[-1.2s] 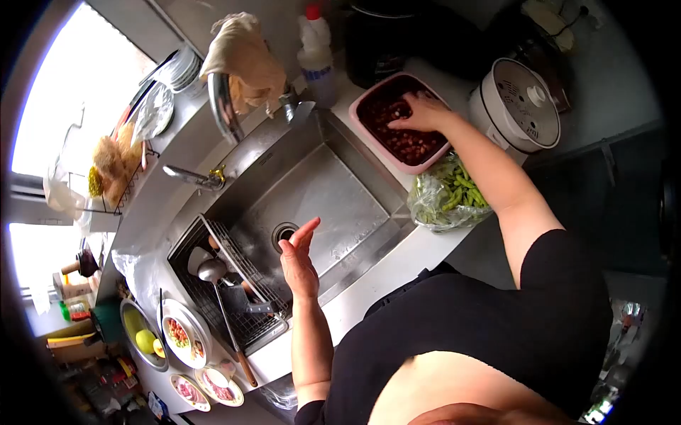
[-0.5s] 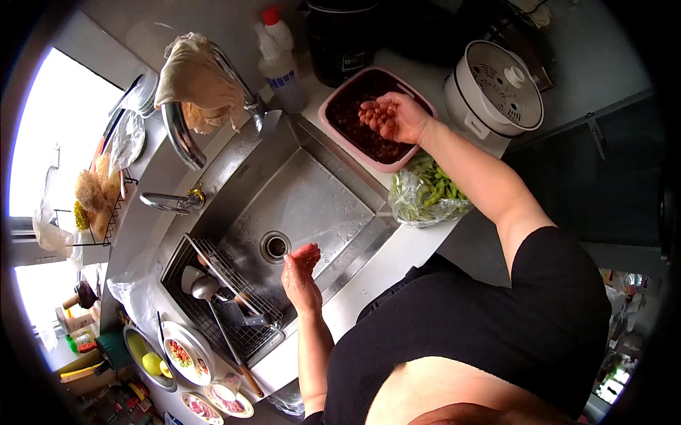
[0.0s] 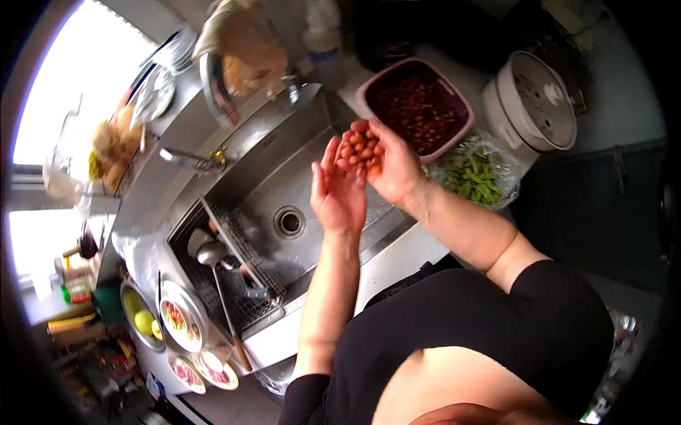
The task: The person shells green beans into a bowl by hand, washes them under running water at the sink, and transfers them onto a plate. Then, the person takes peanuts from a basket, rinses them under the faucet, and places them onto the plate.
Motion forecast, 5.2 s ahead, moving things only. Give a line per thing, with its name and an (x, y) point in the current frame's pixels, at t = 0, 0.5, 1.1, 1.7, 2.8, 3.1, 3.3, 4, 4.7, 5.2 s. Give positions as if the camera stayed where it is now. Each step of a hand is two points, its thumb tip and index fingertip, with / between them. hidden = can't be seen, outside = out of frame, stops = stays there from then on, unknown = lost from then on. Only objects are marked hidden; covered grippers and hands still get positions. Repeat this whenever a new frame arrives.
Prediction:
handful of peanuts: (361, 148) (274, 217) (278, 195) (282, 170) (274, 172) (282, 168) (282, 167) hidden hidden hidden
left hand: (311, 163)/(335, 136) (267, 205)/(267, 180) (263, 188)/(260, 173) (264, 161)/(270, 144) (261, 166)/(265, 148) (267, 158)/(272, 147) (266, 163)/(269, 155) (255, 210)/(246, 183) (306, 236)/(312, 221) (270, 257)/(272, 238)
right hand: (374, 121)/(358, 130) (297, 201)/(267, 218) (308, 92)/(301, 79) (283, 153)/(275, 138) (278, 134)/(262, 127) (284, 132)/(264, 127) (307, 115)/(298, 119) (248, 211)/(230, 173) (313, 232)/(317, 212) (268, 260)/(262, 231)

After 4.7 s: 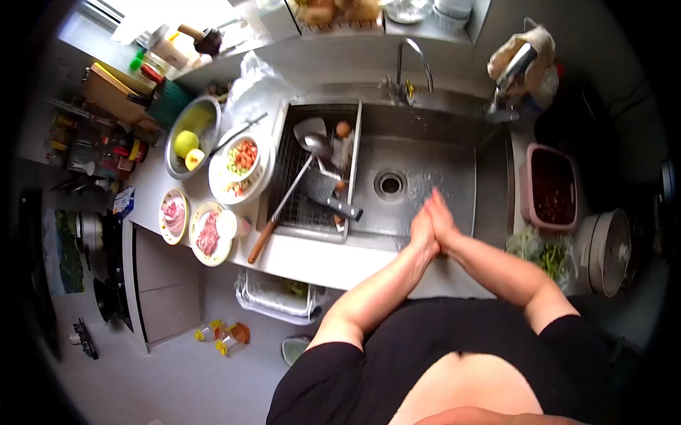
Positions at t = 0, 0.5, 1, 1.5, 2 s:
handful of peanuts: hidden hidden (356, 180) (234, 158) (234, 158)
left hand: (424, 200)/(432, 195) (406, 187)/(415, 176) (346, 166)/(354, 158) (203, 141)/(235, 133) (284, 162)/(326, 153)
right hand: (425, 204)/(433, 195) (405, 187)/(412, 166) (401, 168)/(393, 145) (440, 189)/(425, 179) (494, 210)/(477, 196)

